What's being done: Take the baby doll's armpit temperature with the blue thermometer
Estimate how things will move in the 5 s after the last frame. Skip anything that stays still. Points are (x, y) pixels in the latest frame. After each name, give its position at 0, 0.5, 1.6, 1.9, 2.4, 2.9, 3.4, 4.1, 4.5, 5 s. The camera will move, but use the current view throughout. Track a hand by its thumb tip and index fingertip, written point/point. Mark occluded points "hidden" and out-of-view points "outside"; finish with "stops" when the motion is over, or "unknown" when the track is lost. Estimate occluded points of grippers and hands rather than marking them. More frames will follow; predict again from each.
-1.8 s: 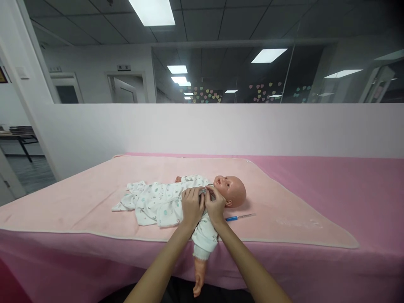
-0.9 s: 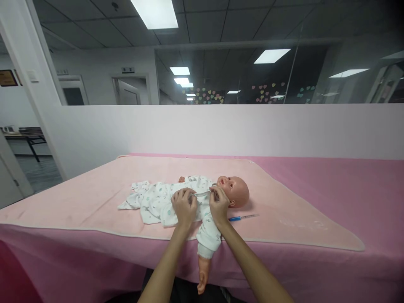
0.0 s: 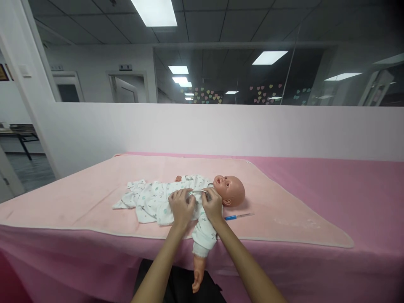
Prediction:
left hand: (191, 196)/(193, 192) (191, 193)/(194, 193) (180, 195)/(183, 192) (172, 200)/(176, 197) (176, 201)/(179, 199) (175, 199)/(179, 197) (177, 202)/(180, 198) (177, 199)/(179, 197) stops

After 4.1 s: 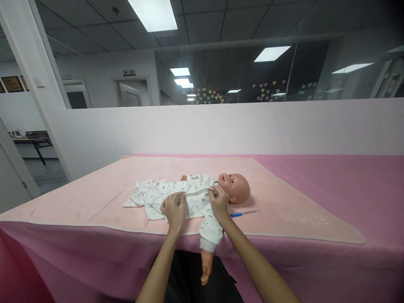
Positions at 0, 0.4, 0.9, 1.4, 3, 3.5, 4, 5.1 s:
blue-tipped thermometer: (244, 213) (244, 213) (244, 213) (244, 213) (232, 184) hidden hidden hidden
left hand: (183, 196)/(186, 195) (185, 197)/(186, 192) (184, 195)/(186, 194) (183, 196)/(184, 196) (196, 168)/(195, 168) (205, 173)/(206, 172) (179, 190)/(188, 187) (199, 173)/(193, 181)
right hand: (213, 191)/(208, 192) (212, 191)/(208, 192) (212, 191)/(208, 192) (214, 192)/(209, 194) (243, 187)/(238, 188) unknown

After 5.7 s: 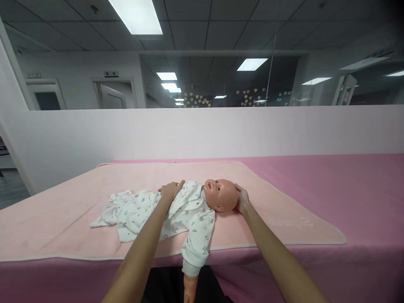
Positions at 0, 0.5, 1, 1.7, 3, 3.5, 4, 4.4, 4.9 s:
blue-tipped thermometer: hidden hidden hidden hidden hidden hidden (193, 186) (191, 168) (189, 173)
left hand: (185, 182)/(180, 188) (184, 181)/(180, 187) (184, 182)/(180, 189) (184, 181)/(180, 188) (200, 193)/(197, 195) unknown
right hand: (232, 184)/(221, 184) (229, 185)/(220, 185) (229, 185)/(219, 184) (228, 186)/(218, 185) (227, 186)/(218, 184) (200, 184)/(198, 185) (189, 181)/(191, 185) (209, 168)/(204, 174) (208, 173)/(203, 172)

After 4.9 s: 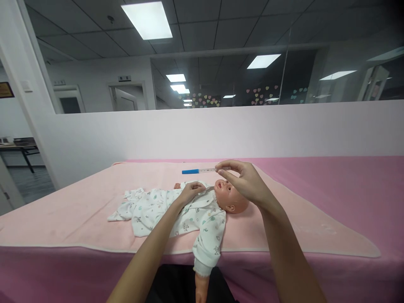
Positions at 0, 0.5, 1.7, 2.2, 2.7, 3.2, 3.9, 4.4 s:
blue-tipped thermometer: (201, 171) (240, 216) (256, 225) stops
left hand: (206, 189)/(205, 190) (203, 189)/(205, 190) (204, 192)/(206, 189) (204, 192)/(204, 189) (203, 196)/(206, 190) (201, 194)/(204, 189) (203, 198)/(206, 189) (188, 199)/(191, 194)
right hand: (221, 171)/(215, 170) (255, 215)/(250, 214) (208, 194)/(203, 193) (206, 195)/(200, 191) (207, 195)/(202, 191) (206, 196)/(202, 191) (205, 196)/(204, 193) (195, 199)/(190, 198)

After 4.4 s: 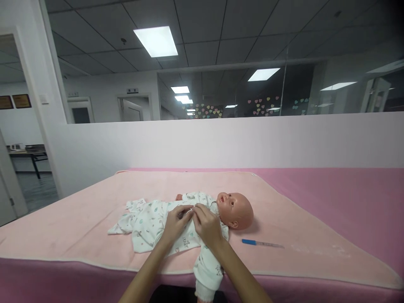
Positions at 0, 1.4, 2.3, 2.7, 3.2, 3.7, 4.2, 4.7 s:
left hand: (191, 212)/(194, 207) (194, 215)/(196, 214) stops
right hand: (198, 212)/(193, 211) (197, 212)/(194, 214) (199, 214)/(194, 213) (199, 214)/(195, 215) (200, 215)/(195, 216) (198, 213)/(194, 214) (200, 214)/(196, 218) (200, 215)/(198, 219)

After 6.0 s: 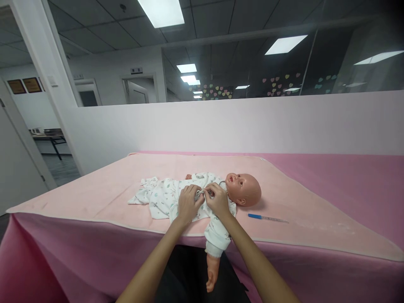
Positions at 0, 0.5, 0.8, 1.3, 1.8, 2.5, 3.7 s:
left hand: (201, 194)/(202, 194) (202, 192)/(203, 194) (200, 192)/(201, 194) (198, 191)/(197, 195) (202, 192)/(202, 192) (180, 195)/(186, 192) (186, 199)/(190, 195)
right hand: (207, 191)/(204, 194) (206, 189)/(203, 190) (206, 189)/(203, 189) (206, 190)/(203, 190) (208, 190)/(204, 190) (200, 194)/(195, 193) (192, 194)/(191, 197)

